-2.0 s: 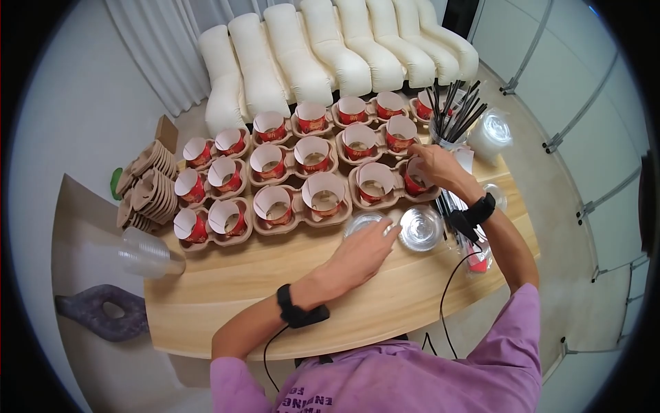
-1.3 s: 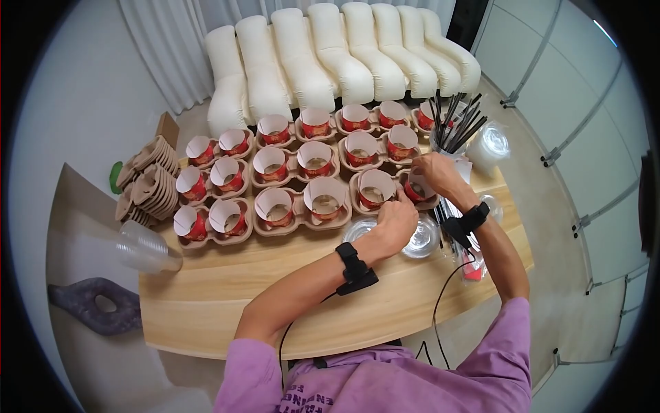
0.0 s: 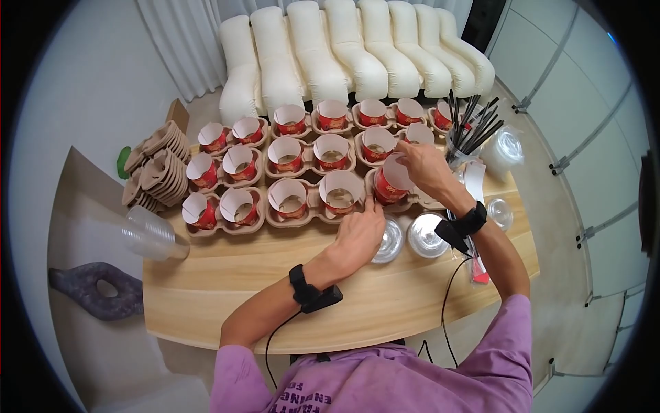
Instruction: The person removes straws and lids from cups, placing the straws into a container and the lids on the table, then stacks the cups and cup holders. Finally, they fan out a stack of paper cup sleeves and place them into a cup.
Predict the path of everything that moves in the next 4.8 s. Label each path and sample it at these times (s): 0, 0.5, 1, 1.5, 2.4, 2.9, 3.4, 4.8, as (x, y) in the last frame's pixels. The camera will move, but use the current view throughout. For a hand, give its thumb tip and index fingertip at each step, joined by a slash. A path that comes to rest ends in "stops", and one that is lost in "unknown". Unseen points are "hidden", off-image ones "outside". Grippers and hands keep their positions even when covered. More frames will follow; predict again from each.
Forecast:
red paper cup sleeve: (395, 174) (390, 179) (395, 177) (359, 170) (340, 185) (335, 167) (289, 181) (291, 189)
left hand: (365, 232)/(370, 205) (368, 226)/(370, 209) (372, 222)/(371, 208) (324, 240)/(328, 219) (319, 238)/(317, 213) (315, 240)/(316, 214) (272, 251)/(271, 224) (283, 241)/(276, 226)
right hand: (402, 160)/(401, 151) (395, 166)/(397, 156) (403, 164)/(398, 158) (364, 159)/(366, 146) (343, 175)/(342, 159) (337, 156)/(336, 144) (296, 170)/(294, 157) (294, 183)/(289, 167)

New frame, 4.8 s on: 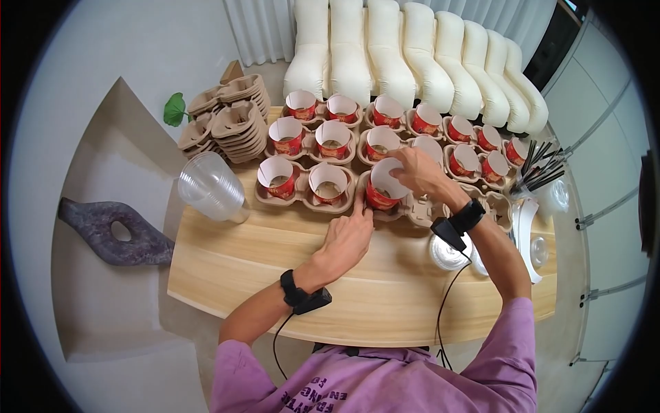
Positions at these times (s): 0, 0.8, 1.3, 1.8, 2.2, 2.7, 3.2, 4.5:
red paper cup sleeve: (388, 181) (390, 181) (393, 171) (347, 155) (334, 167) (330, 174) (333, 173) (277, 160)
left hand: (368, 229)/(363, 213) (363, 224)/(367, 213) (366, 225)/(367, 223) (330, 223)/(319, 208) (316, 216)/(303, 185) (319, 214)/(306, 188) (319, 215)/(304, 185) (293, 229)/(285, 193)
right hand: (394, 175)/(389, 158) (395, 174)/(390, 156) (402, 163)/(396, 146) (358, 146)/(353, 129) (349, 158)/(339, 142) (338, 161)/(330, 145) (339, 164)/(329, 148) (284, 146)/(287, 135)

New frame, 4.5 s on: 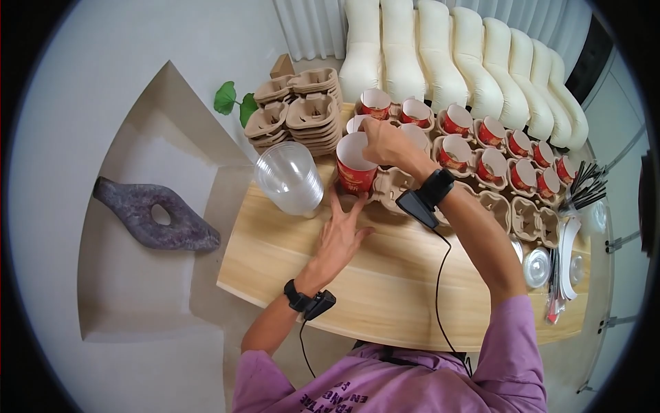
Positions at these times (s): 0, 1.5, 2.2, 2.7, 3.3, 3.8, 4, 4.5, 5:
red paper cup sleeve: (357, 158) (436, 217) (438, 269) (437, 269) (441, 267) (434, 273) (434, 275) (436, 276) (432, 272)
left hand: (370, 229)/(365, 192) (388, 236)/(373, 197) (428, 260)/(423, 234) (425, 254)/(438, 231) (411, 261)/(431, 223) (408, 269)/(433, 241) (411, 270)/(433, 243) (413, 267)/(443, 245) (409, 261)/(436, 237)
right hand: (366, 144)/(367, 134) (449, 208)/(440, 190) (456, 270)/(464, 245) (459, 274)/(457, 248) (469, 282)/(470, 235) (465, 277)/(464, 253) (465, 278)/(459, 254) (463, 270)/(453, 255) (465, 275)/(458, 262)

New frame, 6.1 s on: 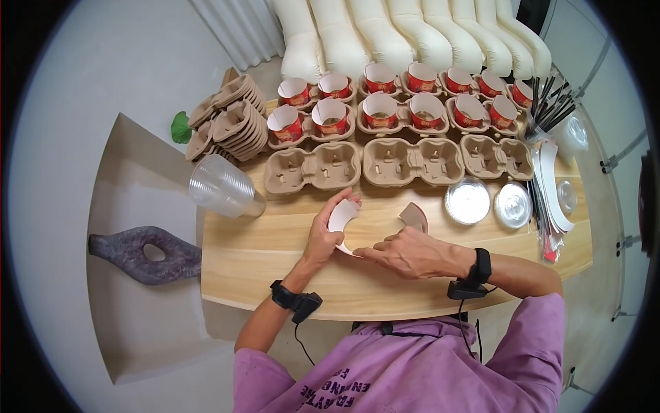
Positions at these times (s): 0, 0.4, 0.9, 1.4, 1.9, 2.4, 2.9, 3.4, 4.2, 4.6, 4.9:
red paper cup sleeve: (373, 237) (372, 240) (369, 242) (370, 238) (369, 244) (374, 243) (381, 243) (390, 232) stops
red paper cup sleeve: (503, 113) (503, 113) (503, 113) (503, 113) (503, 113) (503, 113) (503, 113) (503, 113) (498, 115) (498, 108) (488, 85)
left hand: (339, 238)/(350, 190) (340, 236)/(341, 195) (357, 237)/(330, 213) (340, 247)/(332, 228) (341, 248)/(352, 237) (335, 245)/(344, 238) (354, 252)/(375, 237) (404, 219)/(416, 188) (490, 140)/(485, 137) (492, 137)/(489, 137) (490, 152)/(488, 145)
right hand: (385, 262)/(365, 249) (387, 259)/(377, 239) (377, 255)/(384, 242) (375, 252)/(390, 241) (374, 257)/(386, 243) (413, 245)/(416, 236) (412, 251)/(403, 242) (487, 167)/(476, 148) (499, 95)/(499, 98) (500, 88)/(502, 93) (498, 70)/(493, 65)

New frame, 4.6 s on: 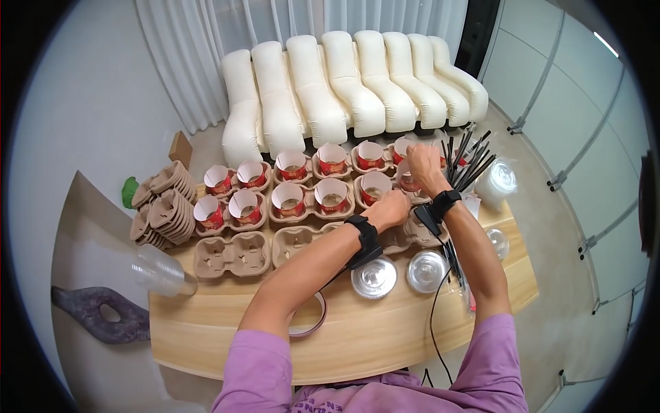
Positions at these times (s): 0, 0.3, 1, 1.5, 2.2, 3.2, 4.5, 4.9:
red paper cup sleeve: (409, 177) (393, 159) (377, 180) (377, 185) (352, 166) (333, 188) (286, 181) (289, 189)
left hand: (402, 209)/(400, 208) (391, 230)/(389, 222) (360, 223)/(357, 217) (362, 219)/(360, 214) (337, 222)/(335, 216) (313, 228)/(312, 222) (263, 232)/(279, 220) (268, 230)/(277, 220)
right hand: (411, 157)/(413, 161) (403, 142)/(400, 137) (384, 164)/(384, 163) (383, 168)/(379, 166) (365, 154)/(363, 148) (338, 175)/(337, 170) (293, 168)/(291, 161) (293, 180)/(291, 172)

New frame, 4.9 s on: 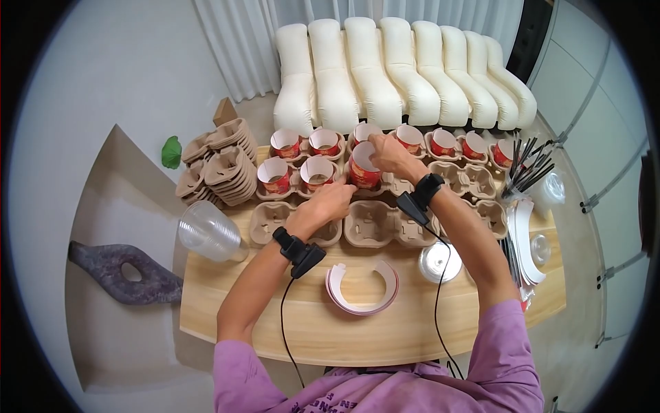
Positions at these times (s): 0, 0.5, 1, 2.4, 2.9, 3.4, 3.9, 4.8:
red paper cup sleeve: (366, 162) (369, 155) (331, 146) (310, 140) (276, 150) (277, 163) (273, 158) (367, 266)
left hand: (341, 201)/(351, 192) (345, 198)/(348, 195) (301, 201)/(314, 188) (293, 208)/(296, 198) (292, 211)/(295, 191) (292, 212)/(298, 192) (291, 211)/(294, 193) (320, 254)/(318, 241)
right hand: (372, 153)/(370, 145) (375, 148)/(374, 136) (340, 137)/(342, 129) (320, 131)/(321, 124) (285, 140)/(288, 131) (282, 152)/(287, 147) (280, 148)/(285, 142) (376, 257)/(375, 238)

